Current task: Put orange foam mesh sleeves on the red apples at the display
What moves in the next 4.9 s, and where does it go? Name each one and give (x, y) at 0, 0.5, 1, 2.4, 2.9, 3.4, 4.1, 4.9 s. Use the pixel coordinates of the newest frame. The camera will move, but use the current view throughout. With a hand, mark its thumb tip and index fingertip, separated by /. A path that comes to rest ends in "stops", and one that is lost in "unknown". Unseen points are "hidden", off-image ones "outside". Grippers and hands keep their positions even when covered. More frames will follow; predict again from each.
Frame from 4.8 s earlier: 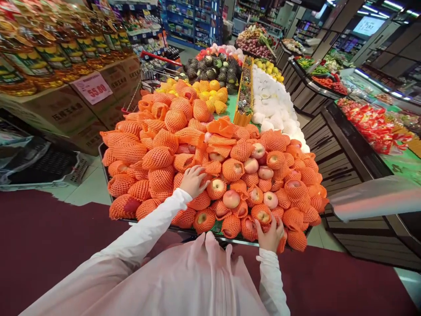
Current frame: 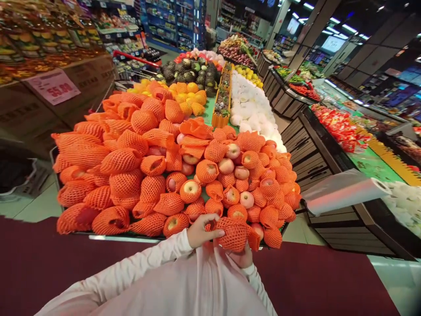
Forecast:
red apple: (230, 233) (226, 230) (212, 210) (204, 203) stops
orange foam mesh sleeve: (231, 233) (227, 230) (212, 210) (207, 202) stops
orange foam mesh sleeve: (174, 158) (174, 158) (174, 158) (170, 155) (215, 233) (198, 252) (184, 259) (292, 257)
left hand: (225, 232)/(220, 230) (215, 230)/(214, 227) (215, 225)/(211, 195) (169, 160)/(168, 152) (207, 236)/(216, 223) (192, 248)/(192, 237) (182, 244)/(184, 238) (262, 239)/(259, 229)

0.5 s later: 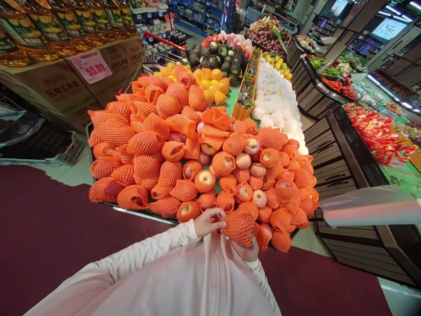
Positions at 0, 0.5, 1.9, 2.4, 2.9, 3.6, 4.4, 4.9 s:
red apple: (238, 226) (226, 204) (217, 195) stops
orange foam mesh sleeve: (239, 226) (226, 204) (220, 195) stops
red apple: (266, 231) (266, 231) (266, 231) (266, 231) (266, 231) (266, 231) (267, 234) (256, 225)
orange foam mesh sleeve: (192, 147) (192, 147) (191, 142) (225, 226) (206, 242) (194, 246) (304, 267) (289, 240)
left hand: (227, 225)/(226, 221) (227, 220)/(227, 189) (191, 149)/(190, 140) (220, 229)/(229, 218) (204, 237)/(204, 227) (194, 231)/(196, 226) (272, 241)/(269, 230) (269, 240)/(264, 228)

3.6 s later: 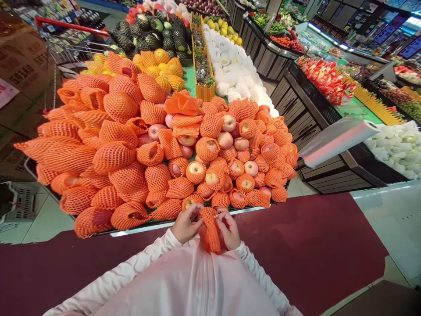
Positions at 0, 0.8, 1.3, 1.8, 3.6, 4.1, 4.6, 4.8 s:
red apple: (264, 192) (268, 194) (257, 191) (262, 181) (284, 210) (279, 205) (283, 205) (286, 206)
orange foam mesh sleeve: (210, 228) (302, 204) (286, 190) (287, 197) (282, 210) (278, 204) (281, 204) (285, 206)
left hand: (205, 217)/(205, 212) (272, 197)/(267, 190) (269, 198)/(263, 190) (262, 178)/(257, 177) (283, 202)/(283, 201) (276, 202)/(277, 199) (275, 198)/(279, 199) (292, 203)/(285, 199)
right hand: (217, 219)/(219, 224) (316, 202)/(315, 206) (298, 187)/(297, 188) (296, 195)/(293, 185) (288, 187)/(278, 189) (290, 198)/(283, 197) (302, 199)/(291, 191) (289, 220)/(293, 193)

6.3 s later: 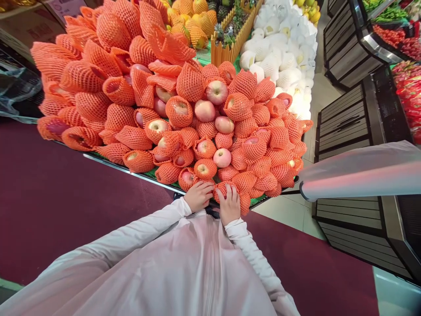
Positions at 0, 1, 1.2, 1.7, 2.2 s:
orange foam mesh sleeve: (164, 70) (164, 70) (164, 70) (114, 65) (96, 125)
left hand: (210, 199)/(213, 198) (166, 118)/(159, 101) (167, 108)/(167, 101) (124, 96)/(130, 88) (107, 130)/(114, 117)
right hand: (222, 198)/(217, 188) (215, 199)/(217, 183) (217, 199)/(218, 184) (219, 176)/(222, 167) (223, 162)/(228, 146)

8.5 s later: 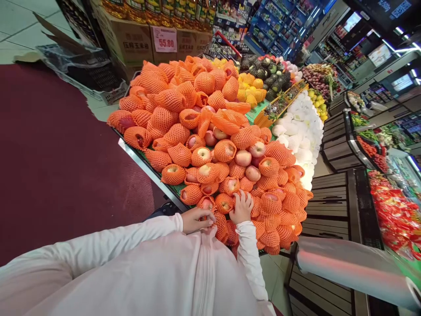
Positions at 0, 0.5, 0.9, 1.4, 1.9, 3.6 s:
red apple: (253, 174) (253, 172) (251, 175) (217, 194) (211, 199) (225, 190)
orange foam mesh sleeve: (225, 126) (225, 126) (225, 126) (225, 126) (225, 126) (217, 231)
left hand: (215, 224)/(215, 224) (204, 222)/(207, 224) (200, 210)/(203, 216) (189, 193)/(191, 199) (201, 132)/(209, 122) (205, 226)/(209, 228)
right hand: (235, 210)/(234, 195) (245, 169)/(260, 171) (245, 174)/(263, 175) (208, 196)/(228, 192) (204, 205)/(226, 201) (219, 216)/(223, 208)

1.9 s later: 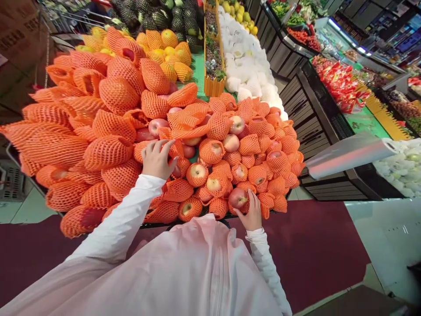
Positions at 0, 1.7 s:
red apple: (238, 199) (246, 187)
orange foam mesh sleeve: (190, 132) (272, 225)
left hand: (177, 157)/(174, 140) (257, 226)/(261, 223)
right hand: (236, 206)/(248, 190) (261, 211)/(256, 201)

